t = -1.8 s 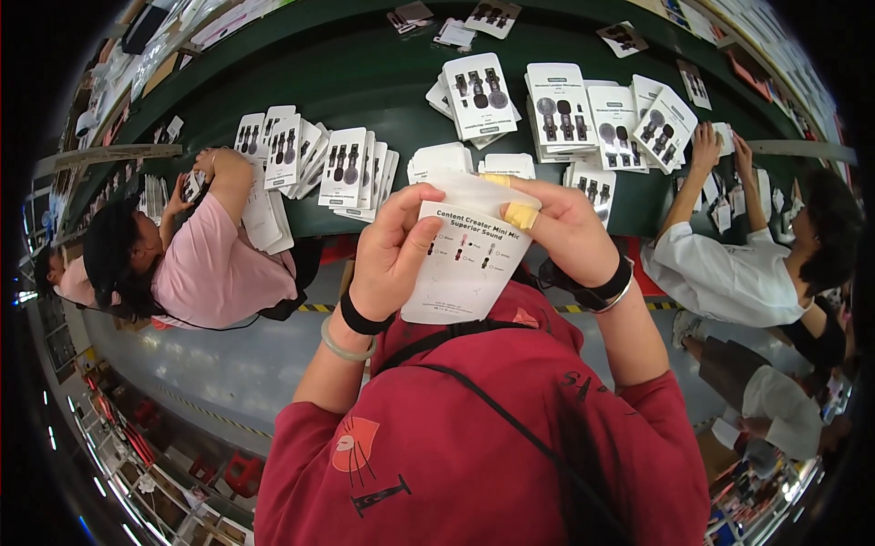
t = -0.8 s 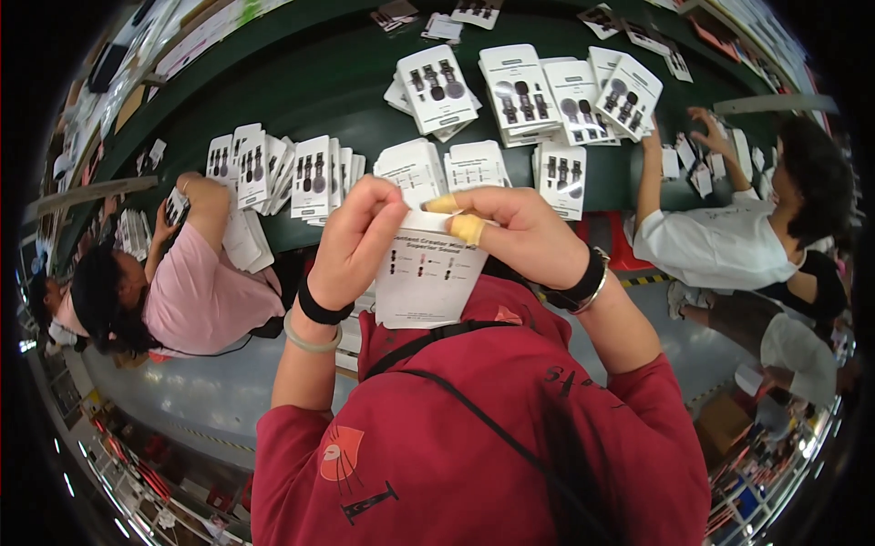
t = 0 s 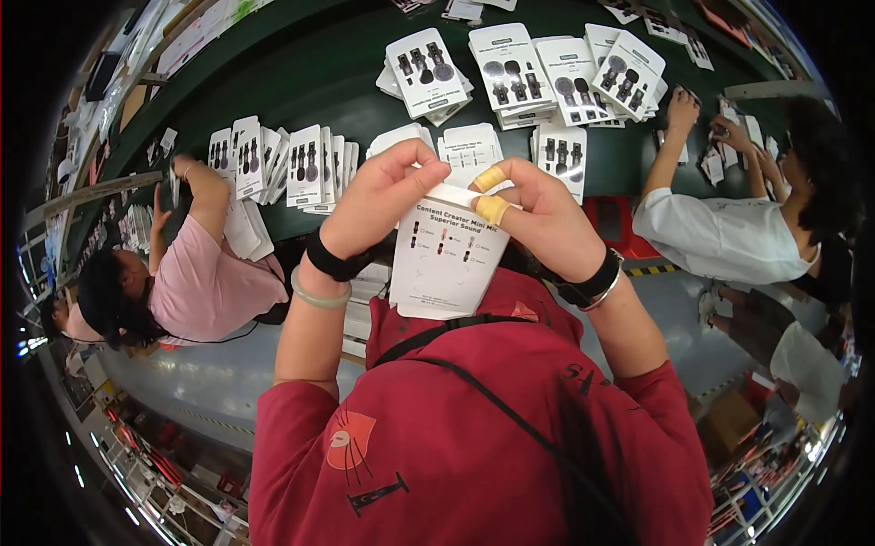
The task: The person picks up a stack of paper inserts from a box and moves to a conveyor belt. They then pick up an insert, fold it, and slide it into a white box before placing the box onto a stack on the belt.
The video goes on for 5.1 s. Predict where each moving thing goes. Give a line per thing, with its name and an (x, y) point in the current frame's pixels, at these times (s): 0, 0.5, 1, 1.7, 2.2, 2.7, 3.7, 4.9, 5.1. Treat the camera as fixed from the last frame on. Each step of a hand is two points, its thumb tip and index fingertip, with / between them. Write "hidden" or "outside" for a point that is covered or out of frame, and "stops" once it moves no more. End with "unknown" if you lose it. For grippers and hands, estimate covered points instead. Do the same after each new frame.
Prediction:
white microphone box: (448, 254) (478, 249) (570, 178) (561, 161) stops
white microphone box: (469, 153) (469, 153) (469, 153) (476, 174) (501, 201) (438, 248) (375, 255) (378, 282) (378, 280)
left hand: (444, 170)/(437, 182) (462, 177)/(446, 194) (474, 175)/(444, 164) (461, 179)/(443, 173) (472, 206)/(471, 196) (429, 274)/(479, 218) (372, 221)/(363, 175) (395, 227)/(391, 181) (390, 209)/(401, 176)
right hand: (479, 207)/(476, 195) (511, 229)/(495, 204) (599, 215)/(594, 184) (570, 208)/(559, 185) (523, 187)/(523, 157) (497, 227)/(503, 201) (483, 185)/(456, 165) (450, 249)/(437, 220) (452, 234)/(442, 207)

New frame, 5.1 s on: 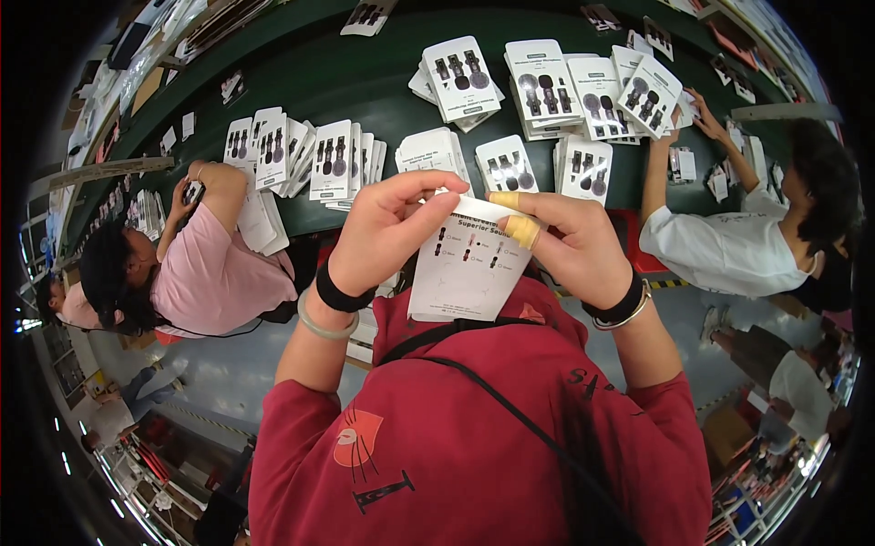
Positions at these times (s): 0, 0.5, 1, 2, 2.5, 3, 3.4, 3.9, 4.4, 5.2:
white microphone box: (469, 257) (485, 260) (578, 241) (609, 187) (597, 176) (591, 174) (587, 175) (588, 175) (585, 175) (572, 165)
white microphone box: (428, 156) (428, 156) (428, 156) (428, 156) (428, 156) (428, 156) (428, 156) (428, 156) (432, 181) (436, 191)
left hand: (446, 200)/(457, 170) (453, 206)/(447, 206) (476, 208)/(460, 211) (507, 196)/(466, 180) (504, 195)/(477, 185) (498, 192)/(479, 183) (500, 192)/(488, 193) (467, 192)/(443, 173) (414, 196)/(395, 186) (413, 200)/(409, 193)
right hand: (508, 228)/(495, 203) (510, 223)/(496, 213) (532, 255)/(529, 231) (601, 238)/(596, 215) (592, 228)/(588, 203) (585, 223)/(581, 199) (584, 225)/(582, 203) (587, 223)/(585, 197) (585, 225)/(581, 201) (519, 205)/(515, 187)

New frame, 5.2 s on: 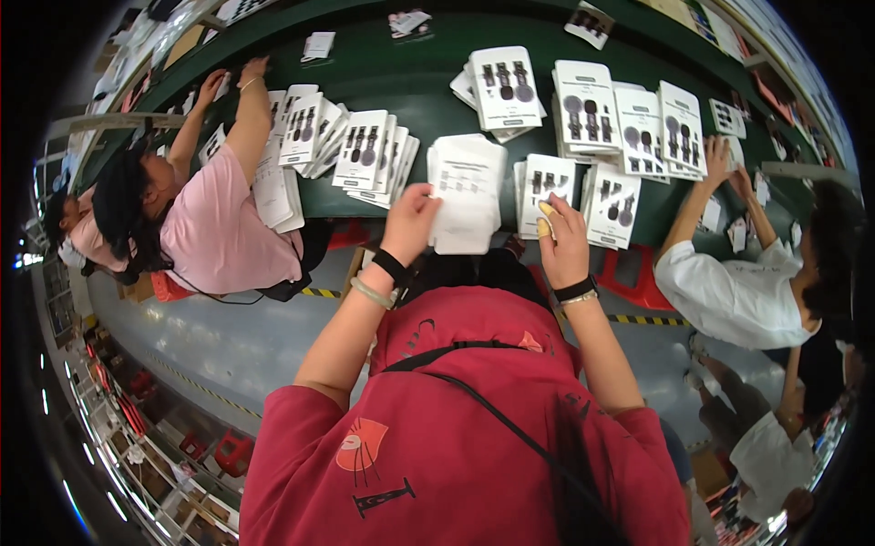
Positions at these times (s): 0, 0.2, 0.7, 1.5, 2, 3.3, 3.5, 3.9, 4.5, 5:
white microphone box: (465, 198) (497, 208) (440, 244) (442, 242) (439, 245) (451, 276) (456, 279) (466, 289) (561, 209) (560, 195)
left hand: (438, 202)/(435, 194) (460, 218)/(457, 204) (439, 282)/(490, 233) (426, 225)/(416, 182) (414, 228)/(418, 193) (430, 226)/(440, 196) (444, 215)/(449, 206) (455, 245)/(440, 239) (447, 200)/(421, 189) (442, 200)/(426, 196)
right hand: (543, 225)/(543, 207) (510, 201)/(515, 180) (500, 231)/(510, 204) (508, 221)/(505, 197) (516, 204)/(506, 172) (498, 251)/(488, 223) (502, 245)/(488, 226) (510, 267)/(502, 263) (580, 238)/(577, 205) (556, 241)/(547, 218)

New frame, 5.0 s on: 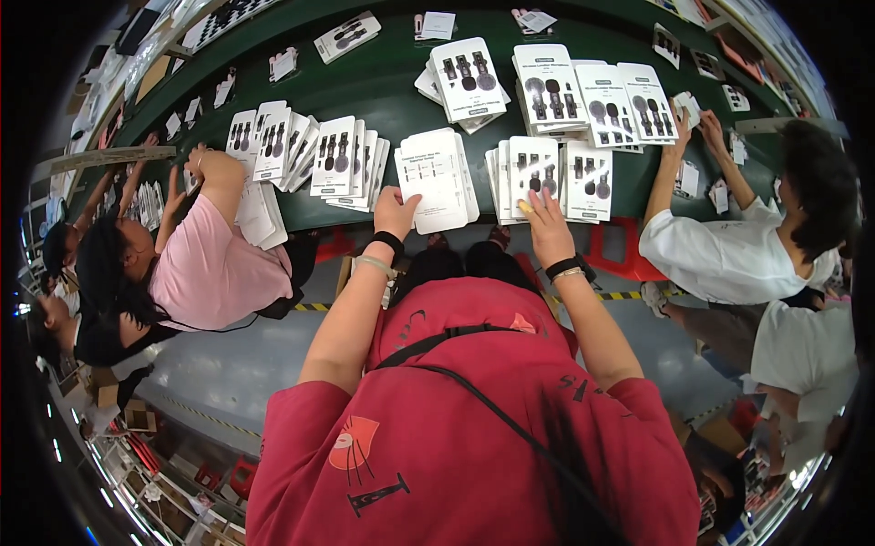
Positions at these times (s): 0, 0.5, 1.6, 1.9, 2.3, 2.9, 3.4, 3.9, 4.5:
white microphone box: (533, 176) (514, 164) stops
white microphone box: (432, 180) (462, 205) (439, 247) (438, 247) (437, 261) (419, 269) (424, 278) (433, 281) (429, 293)
left hand: (418, 197)/(403, 194) (442, 223)/(444, 213) (438, 242)/(437, 203) (413, 229)/(403, 189) (422, 239)/(423, 204) (411, 229)/(420, 191) (423, 217)/(424, 211) (441, 211)/(429, 215) (450, 232)/(425, 237)
right hand: (536, 221)/(523, 201) (484, 183)/(494, 165) (496, 236)/(495, 210) (527, 205)/(510, 179) (496, 211)/(471, 183) (479, 238)/(464, 205) (480, 227)/(465, 217) (490, 218)/(496, 212) (492, 247)/(493, 233)

